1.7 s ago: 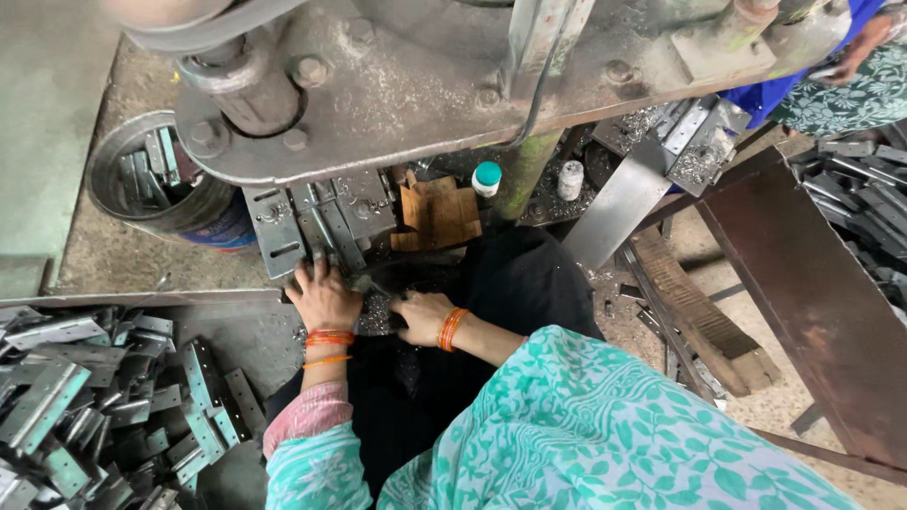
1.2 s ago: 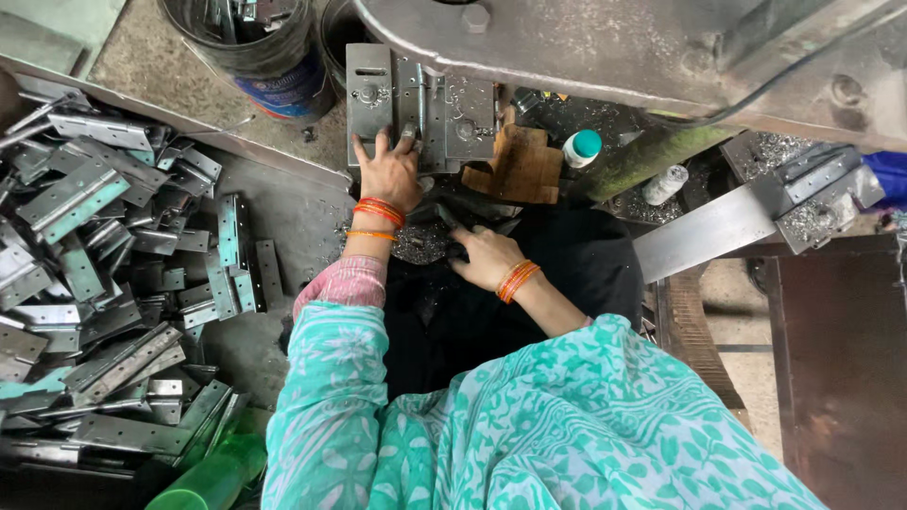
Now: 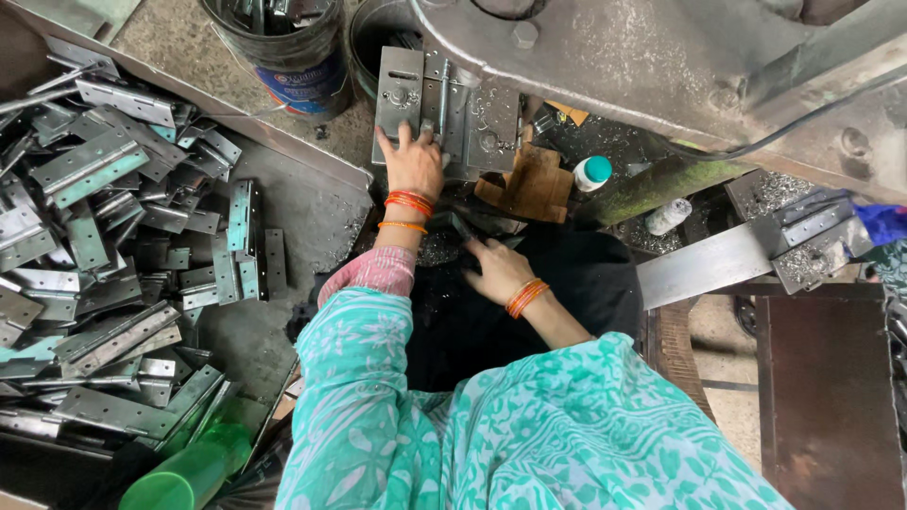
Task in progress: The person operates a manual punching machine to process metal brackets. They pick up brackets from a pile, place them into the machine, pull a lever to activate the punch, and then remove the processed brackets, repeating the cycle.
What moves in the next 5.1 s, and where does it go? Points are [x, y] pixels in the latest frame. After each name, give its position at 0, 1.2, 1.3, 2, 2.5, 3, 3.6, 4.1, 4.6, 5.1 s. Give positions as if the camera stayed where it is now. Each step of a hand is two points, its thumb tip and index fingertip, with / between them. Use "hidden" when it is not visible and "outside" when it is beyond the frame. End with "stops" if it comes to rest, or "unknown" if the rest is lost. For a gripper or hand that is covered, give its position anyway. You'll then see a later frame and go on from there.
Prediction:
bent metal lever with black grip: [472, 246] [474, 257] [473, 247] [474, 256] [469, 264] [472, 261] [469, 245] [468, 244] [466, 222] [485, 262]
steel hinge bracket: [444, 102] [443, 110] [445, 109] [449, 104] [445, 85] [445, 100] [439, 98] [433, 138] [426, 148] [480, 151]
left hand: [438, 155]/[430, 152] [445, 152]/[434, 144] [444, 153]/[434, 148] [445, 146]/[437, 143] [448, 137]/[439, 127] [440, 126]/[434, 120] [446, 127]/[429, 115] [425, 175]/[419, 159] [421, 168]/[416, 157] [427, 154]/[406, 143]
right hand: [469, 279]/[470, 250] [467, 286]/[467, 256] [466, 277]/[467, 250] [469, 284]/[470, 252] [463, 300]/[461, 269] [466, 294]/[465, 261] [464, 282]/[464, 251] [455, 277]/[456, 249] [462, 231]/[477, 197] [514, 183]/[522, 172]

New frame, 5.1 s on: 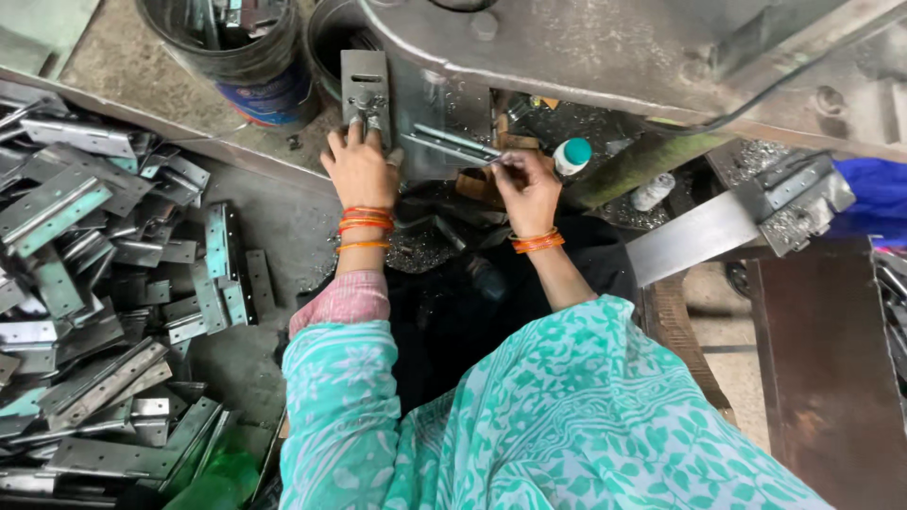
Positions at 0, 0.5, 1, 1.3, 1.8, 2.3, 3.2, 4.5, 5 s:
bent metal lever with black grip: [469, 256] [469, 256] [467, 276] [462, 252] [462, 266] [462, 279] [457, 259] [460, 255] [462, 270]
steel hinge bracket: [453, 144] [418, 135] [424, 130] [420, 123] [414, 108] [413, 114] [412, 85] [418, 103] [419, 84]
left hand: [401, 152]/[378, 143] [420, 191]/[414, 160] [411, 174]/[412, 162] [414, 163]/[409, 157] [417, 153]/[408, 155] [414, 157]/[409, 155] [421, 140]/[413, 136] [418, 156]/[410, 138] [426, 149]/[415, 136]
right hand: [490, 173]/[497, 162] [447, 222]/[442, 187] [460, 304]/[455, 271] [460, 286]/[456, 251] [458, 298]/[455, 266] [459, 301]/[454, 269] [457, 292]/[455, 261] [456, 285]/[455, 253] [460, 302]/[455, 271]

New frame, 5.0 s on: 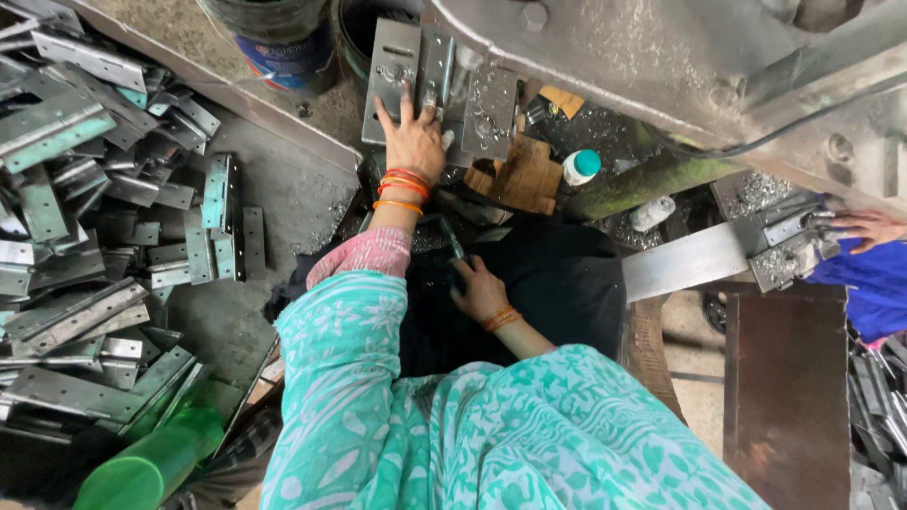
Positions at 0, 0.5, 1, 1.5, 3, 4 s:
bent metal lever with black grip: [461, 264] [466, 247] [462, 260] [440, 252] [448, 243] [453, 250]
steel hinge bracket: [446, 74] [445, 76] [425, 54] stops
steel hinge bracket: [218, 191] [218, 191] [218, 191] [209, 210] [425, 130] [429, 101]
left hand: [443, 138]/[434, 125] [441, 128]/[434, 116] [414, 126]/[403, 106] [245, 242]/[214, 228] [433, 189]/[440, 164] [426, 161]/[421, 137]
right hand: [453, 295]/[453, 264] [461, 281]/[463, 248] [455, 286]/[454, 254] [433, 268]/[434, 245] [442, 268]/[445, 240] [447, 283]/[444, 251]

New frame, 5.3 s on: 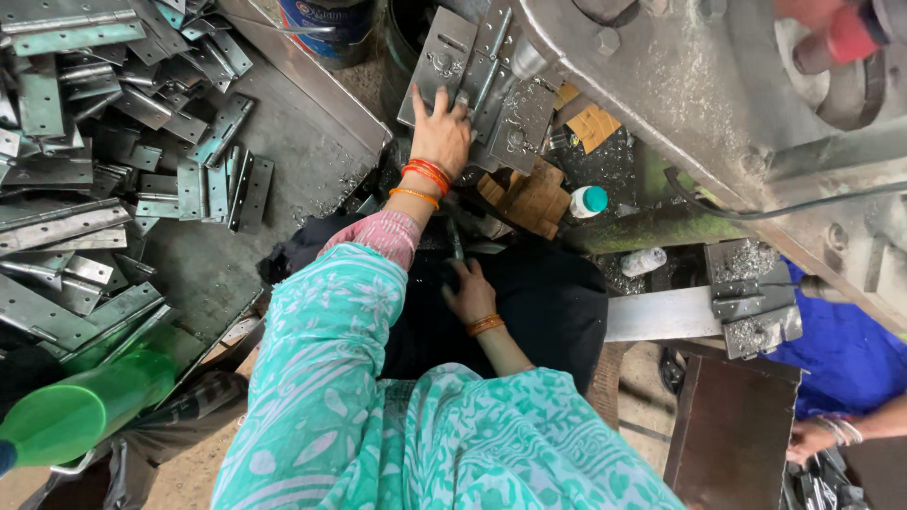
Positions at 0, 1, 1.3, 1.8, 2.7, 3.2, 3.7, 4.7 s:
bent metal lever with black grip: [459, 262] [463, 251] [466, 236] [459, 257] [471, 239] [476, 234] [476, 234] [461, 268]
steel hinge bracket: [483, 92] [488, 69] [490, 58] [494, 53] [473, 146] [509, 126] [473, 115] [482, 97]
left hand: [470, 129]/[463, 119] [477, 124]/[468, 110] [479, 108]/[468, 94] [478, 98]/[469, 87] [460, 162]/[462, 148] [452, 117]/[453, 91] [455, 157]/[459, 137] [467, 133]/[463, 125]
right hand: [445, 285]/[451, 255] [450, 272]/[455, 243] [453, 268]/[460, 238] [447, 279]/[451, 249] [470, 232]/[481, 205] [528, 160]/[538, 157] [479, 203]/[482, 179] [448, 288]/[453, 257]

